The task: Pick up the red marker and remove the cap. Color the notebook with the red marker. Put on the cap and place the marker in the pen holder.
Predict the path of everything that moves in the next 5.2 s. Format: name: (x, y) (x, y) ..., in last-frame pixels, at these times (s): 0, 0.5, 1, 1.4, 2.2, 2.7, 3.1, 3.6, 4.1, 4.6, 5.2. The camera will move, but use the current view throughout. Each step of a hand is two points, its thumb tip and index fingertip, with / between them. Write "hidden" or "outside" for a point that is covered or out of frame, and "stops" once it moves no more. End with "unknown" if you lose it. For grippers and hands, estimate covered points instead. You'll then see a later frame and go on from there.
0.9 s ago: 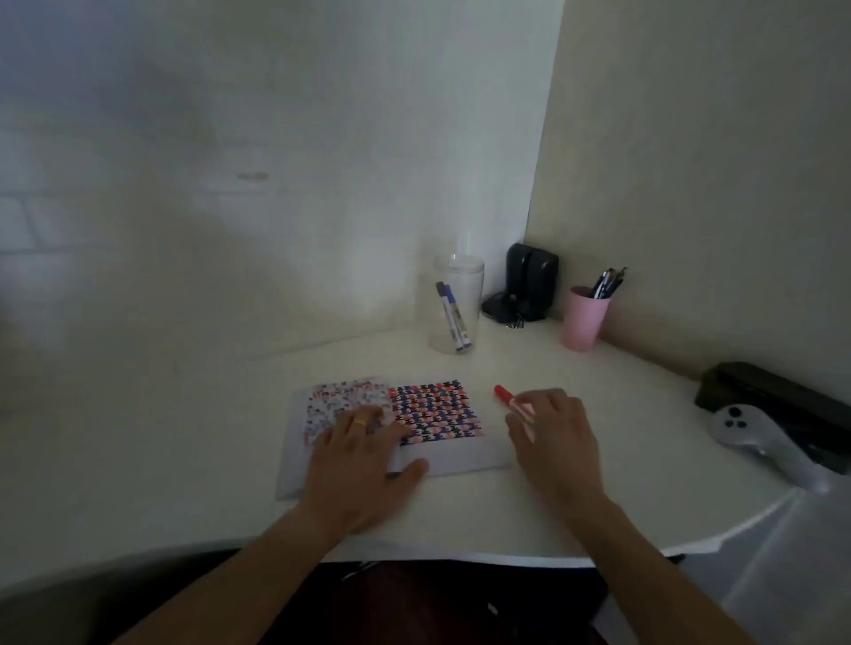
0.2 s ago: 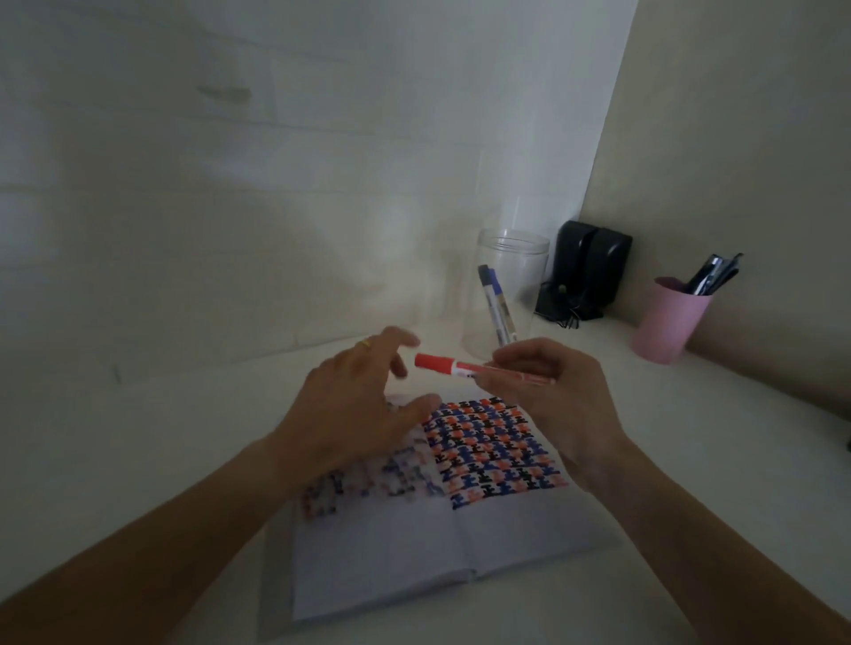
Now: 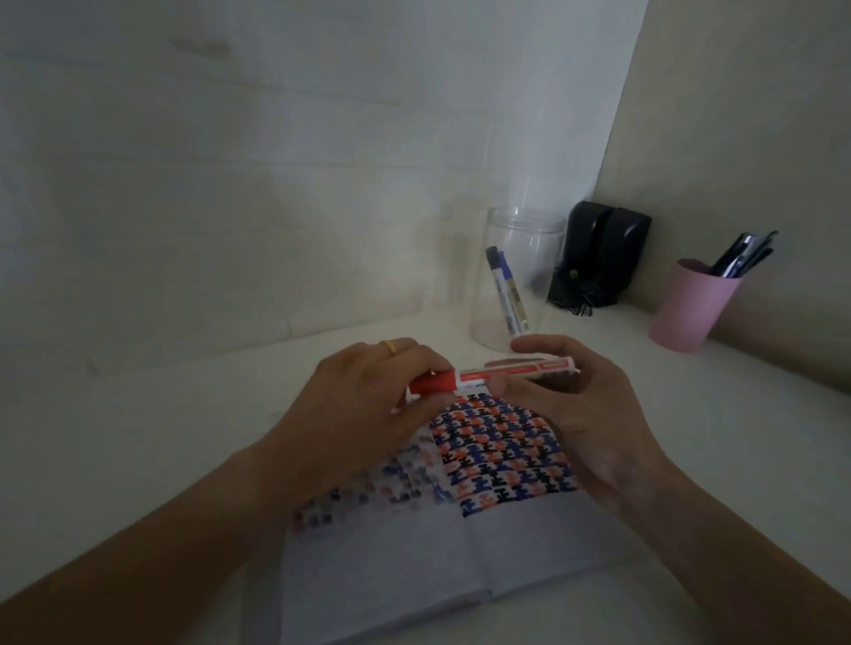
red marker with white barrel: (505, 372) (537, 368) (549, 363) (584, 362) (561, 476) (561, 480) (564, 474) (556, 483) (574, 462) (554, 376) (520, 386)
red marker cap: (432, 383) (472, 394) (479, 391) (442, 447) (436, 460) (439, 460) (438, 460) (437, 460) (438, 461) (437, 457) (414, 398)
left hand: (457, 395)/(450, 360) (486, 395)/(463, 416) (476, 407)/(453, 409) (463, 454)/(463, 437) (458, 475)/(468, 454) (459, 475)/(470, 450) (457, 474)/(468, 450) (457, 473)/(471, 451) (457, 473)/(468, 451) (457, 466)/(468, 445) (432, 407)/(433, 392)
right hand: (495, 386)/(510, 351) (498, 365)/(489, 410) (526, 343)/(514, 382) (552, 349)/(536, 385) (505, 497)/(503, 496) (507, 500)/(507, 503) (512, 495)/(513, 500) (502, 505)/(501, 503) (522, 475)/(521, 487) (518, 374)/(515, 373) (493, 390)/(490, 384)

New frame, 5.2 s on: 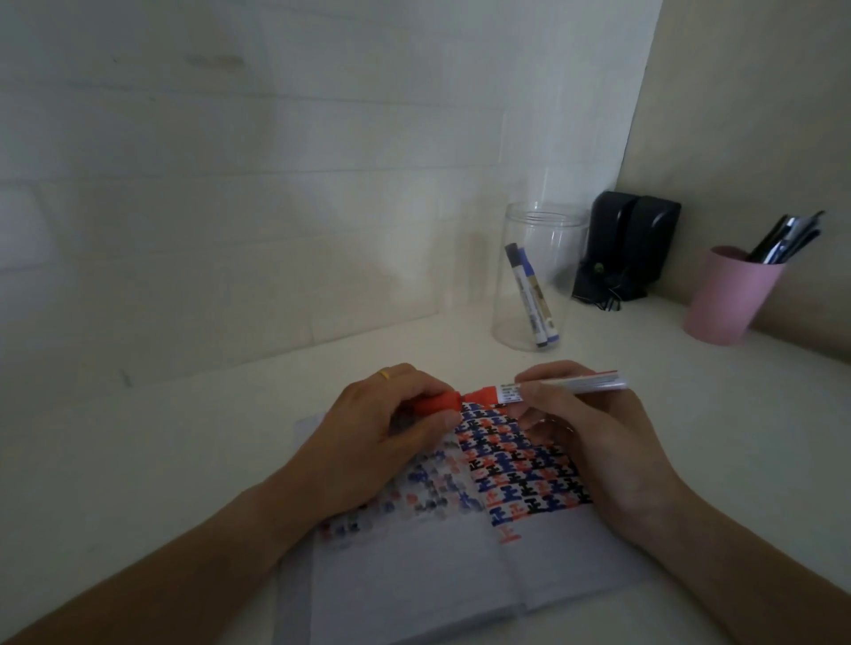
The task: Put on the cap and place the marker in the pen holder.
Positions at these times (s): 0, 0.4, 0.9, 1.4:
red marker with white barrel: (547, 388) (522, 390) (523, 392) (545, 360)
red marker cap: (437, 403) (447, 410) (449, 413) (531, 393)
left hand: (456, 412)/(457, 397) (469, 415)/(471, 401) (471, 414)/(479, 418) (439, 394)/(455, 393)
right hand: (519, 394)/(515, 388) (506, 408)/(503, 383) (507, 411)/(496, 390) (549, 349)/(566, 313)

